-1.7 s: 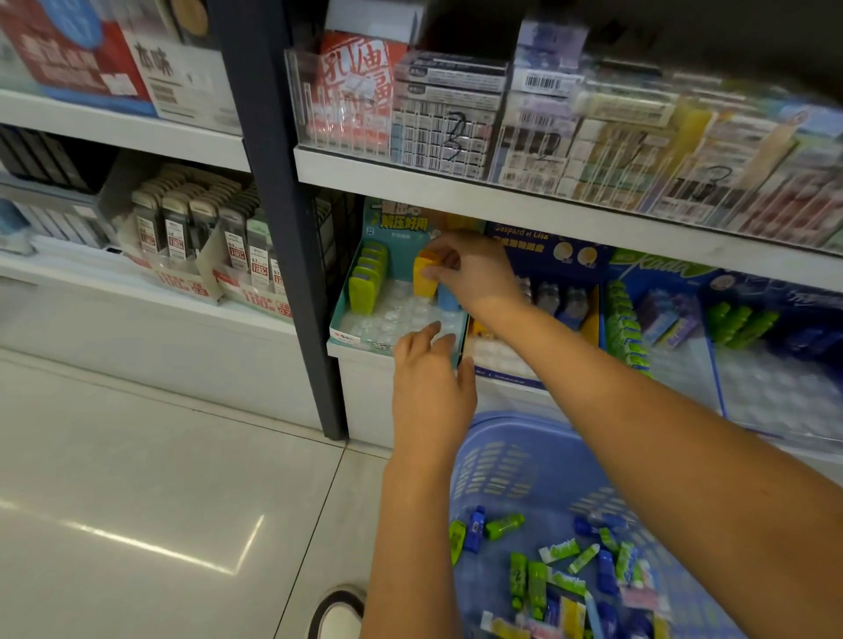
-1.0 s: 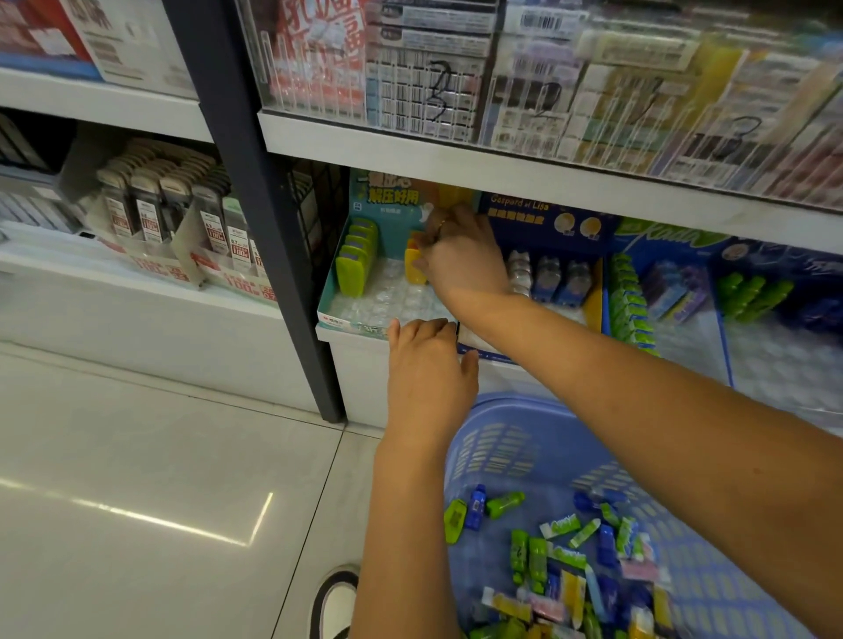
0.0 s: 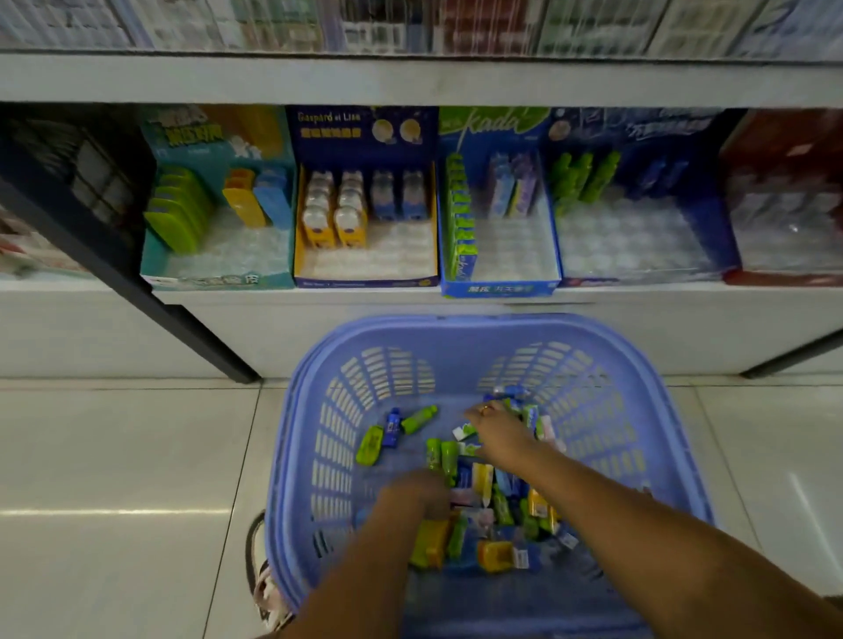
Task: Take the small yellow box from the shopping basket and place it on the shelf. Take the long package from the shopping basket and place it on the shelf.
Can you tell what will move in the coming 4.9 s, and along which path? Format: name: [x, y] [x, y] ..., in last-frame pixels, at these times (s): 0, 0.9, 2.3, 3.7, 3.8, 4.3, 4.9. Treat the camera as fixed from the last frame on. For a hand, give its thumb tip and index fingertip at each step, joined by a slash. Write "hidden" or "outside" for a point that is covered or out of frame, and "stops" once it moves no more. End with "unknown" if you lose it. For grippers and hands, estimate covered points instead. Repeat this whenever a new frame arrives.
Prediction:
long green and blue package: [465, 431] [467, 407] [569, 232] hidden hidden [478, 167] hidden
long green and blue package: hidden hidden [430, 248] [416, 237] [420, 233] [523, 162] [478, 171]
long green and blue package: hidden hidden [464, 278] [448, 263] [451, 259] [473, 259] [440, 247]
left hand: [453, 506]/[435, 494] [443, 439]/[437, 452] [442, 258]/[468, 269] [430, 245]/[452, 248] [433, 243]/[456, 247] [457, 246]/[485, 261] [422, 252]/[436, 236]
right hand: [474, 447]/[467, 407] [460, 414]/[468, 403] [556, 237]/[555, 243] [478, 152]/[477, 145] [470, 161]/[464, 159] [521, 155]/[516, 154] [480, 155]/[468, 148]

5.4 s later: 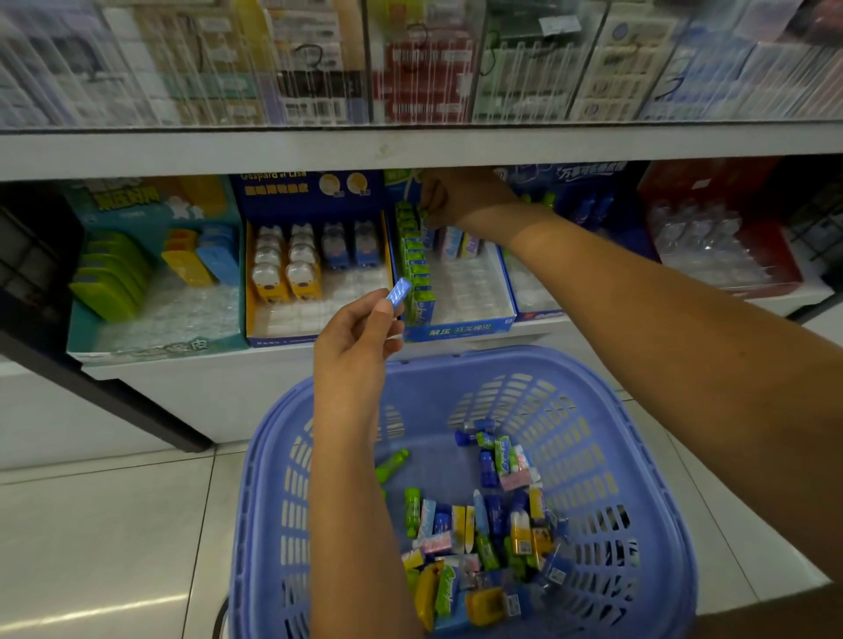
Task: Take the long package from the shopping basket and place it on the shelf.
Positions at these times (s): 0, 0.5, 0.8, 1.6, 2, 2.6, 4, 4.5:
long green and blue package: [396, 295] [392, 298] [451, 284] [453, 214] [429, 233] stops
long green and blue package: hidden hidden hidden hidden hidden hidden [487, 395] [540, 320]
left hand: [380, 301]/[388, 291] [373, 293]/[395, 315] [415, 285]/[437, 296] [436, 289]/[417, 246] [436, 305]/[423, 264] [449, 357]/[450, 377] [476, 414]/[495, 424] [487, 395]/[495, 390]
right hand: [430, 226]/[428, 206] [407, 252]/[413, 251] [436, 302]/[431, 284] [465, 206]/[464, 194] [432, 229]/[432, 219] [477, 366]/[486, 372] [465, 395]/[470, 404] [504, 327]/[505, 314]

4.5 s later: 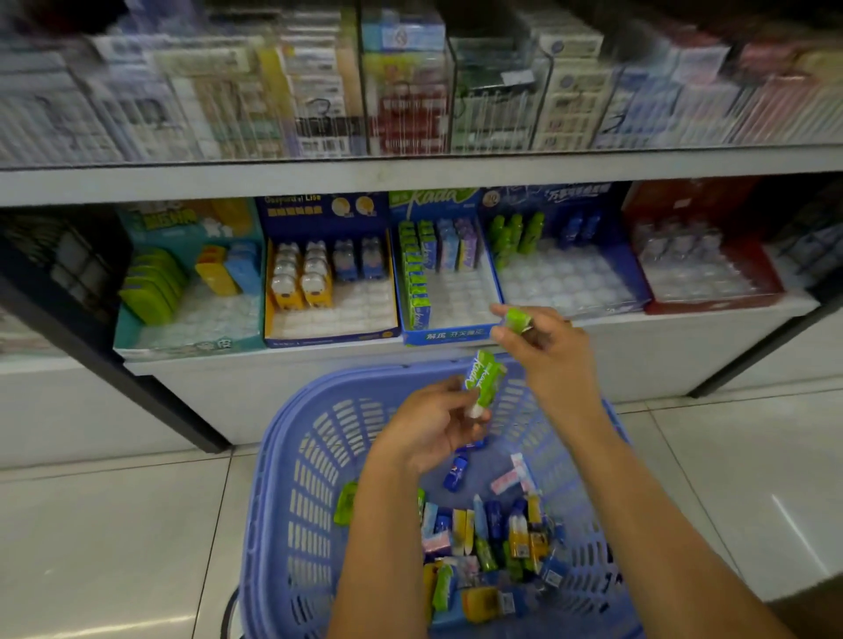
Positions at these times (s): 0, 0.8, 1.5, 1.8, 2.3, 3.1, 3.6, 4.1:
long green and blue package: [519, 320] [436, 251] [431, 254] [430, 259] [426, 250] hidden hidden hidden
long green and blue package: [487, 387] [400, 332] [396, 327] [399, 320] [420, 328] [438, 260] [431, 266] [430, 259]
long green and blue package: [476, 372] [387, 318] [382, 316] [379, 313] [422, 307] [401, 321] [399, 305] [446, 314]
left hand: [478, 392]/[485, 388] [384, 337]/[392, 334] [381, 333]/[387, 331] [385, 320]/[394, 319] [415, 323]/[438, 328] [389, 322]/[413, 325] [392, 310]/[403, 307] [422, 303]/[441, 309]
right hand: [492, 329]/[491, 317] [439, 252]/[445, 236] [439, 253]/[440, 241] [437, 259]/[433, 245] [440, 318]/[435, 296] [443, 250]/[444, 240] [435, 266]/[434, 255] [458, 307]/[446, 276]

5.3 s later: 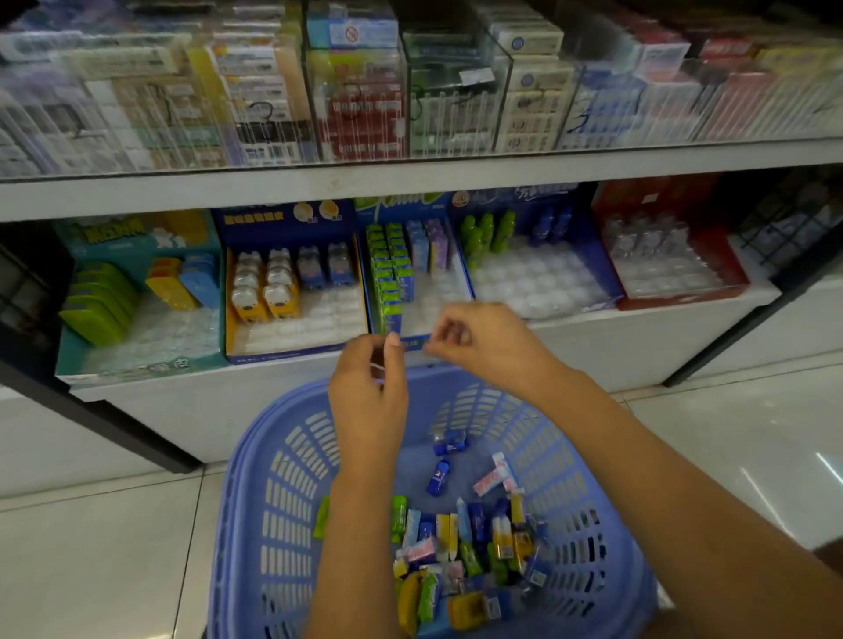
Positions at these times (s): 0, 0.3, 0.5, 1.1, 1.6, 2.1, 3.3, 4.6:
long pink and blue package: [487, 482] [487, 482] [487, 482] [479, 490] [464, 455] [472, 404] [428, 245] [415, 254]
long pink and blue package: hidden hidden hidden hidden hidden [457, 414] [411, 357] [414, 327]
long pink and blue package: hidden hidden hidden hidden hidden [425, 396] [380, 332] [362, 336]
left hand: [393, 334]/[402, 349] [452, 519]/[449, 522] [455, 561]/[453, 521] [462, 501]/[448, 514] [450, 493]/[450, 501] [455, 394]/[462, 405] [415, 326]/[407, 329] [388, 310]/[418, 316]
right hand: [424, 349]/[434, 346] [476, 475]/[477, 468] [484, 480]/[487, 462] [483, 476]/[485, 479] [469, 475]/[473, 460] [473, 403]/[458, 401] [437, 243]/[432, 226] [417, 345]/[418, 317]

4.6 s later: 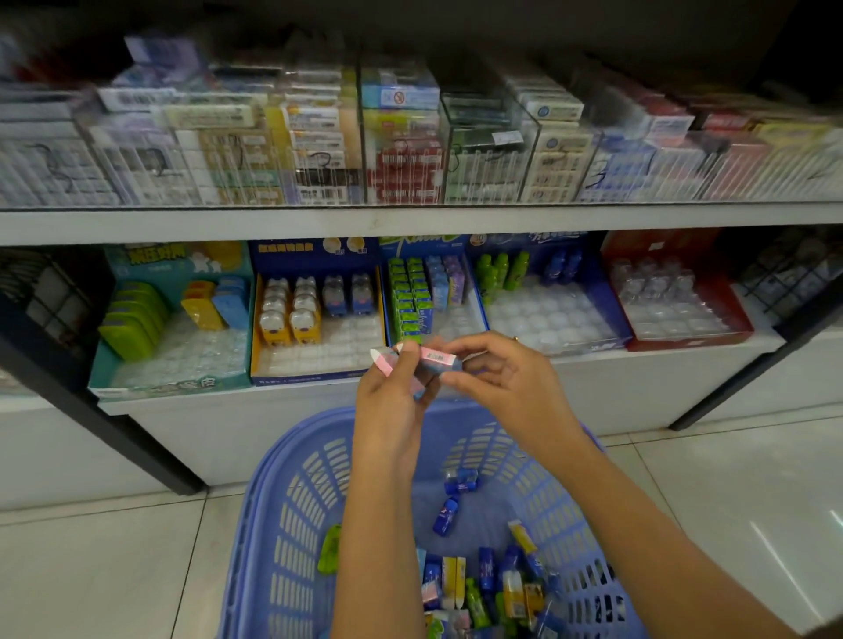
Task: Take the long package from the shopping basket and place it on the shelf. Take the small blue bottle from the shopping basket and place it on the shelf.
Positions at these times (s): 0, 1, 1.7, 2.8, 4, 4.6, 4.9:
long pink and blue package: [437, 358] [445, 299] [444, 303] hidden hidden hidden hidden
long pink and blue package: [386, 365] [396, 370] [427, 342] [447, 312] stops
small dark blue bottle: [461, 487] [461, 487] [461, 487] [461, 487] [461, 487] [449, 500] [450, 495]
small dark blue bottle: [447, 515] [447, 515] [447, 515] [447, 515] [447, 515] [423, 504] [413, 499]
left hand: [411, 341]/[440, 348] [384, 336]/[417, 344] [401, 329]/[423, 341] [430, 355]/[407, 313] [433, 528]/[430, 522] [435, 524]/[421, 510] [428, 504]/[422, 523]
right hand: [439, 375]/[442, 349] [453, 288]/[443, 278] [434, 373]/[434, 334] [453, 307]/[453, 299] [482, 508]/[473, 474] [467, 505]/[458, 482] [449, 507]/[455, 490]

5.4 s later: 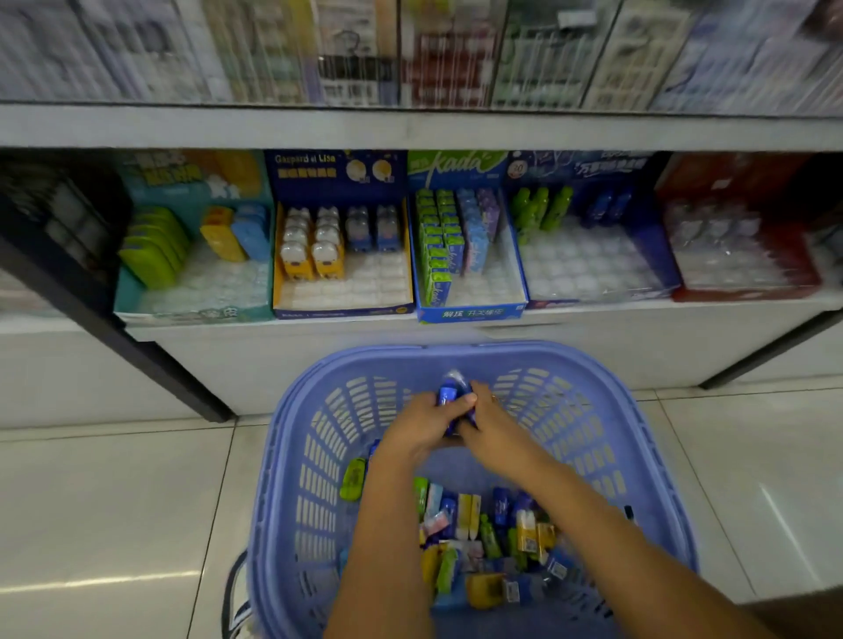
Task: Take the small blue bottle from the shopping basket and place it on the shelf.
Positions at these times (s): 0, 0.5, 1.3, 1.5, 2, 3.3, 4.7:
small blue bottle with clear cap: [457, 382] [414, 343] [379, 222] [372, 241] [358, 243] stops
small dark blue bottle: [465, 411] [400, 450] [246, 346] [246, 338] [244, 328] [360, 288] [639, 204]
small dark blue bottle: [447, 399] [376, 384] [241, 340] [248, 336] [254, 331] [341, 308] [628, 323]
left hand: [474, 397]/[475, 404] [423, 372]/[425, 369] [312, 327]/[309, 316] [322, 330]/[322, 320] [326, 323]/[324, 317] [382, 287]/[394, 286] [546, 309]/[581, 326]
right hand: [460, 416]/[457, 394] [418, 351]/[412, 340] [360, 240]/[362, 225] [357, 236]/[392, 240] [359, 236]/[362, 219] [405, 295]/[408, 268] [587, 184]/[589, 181]

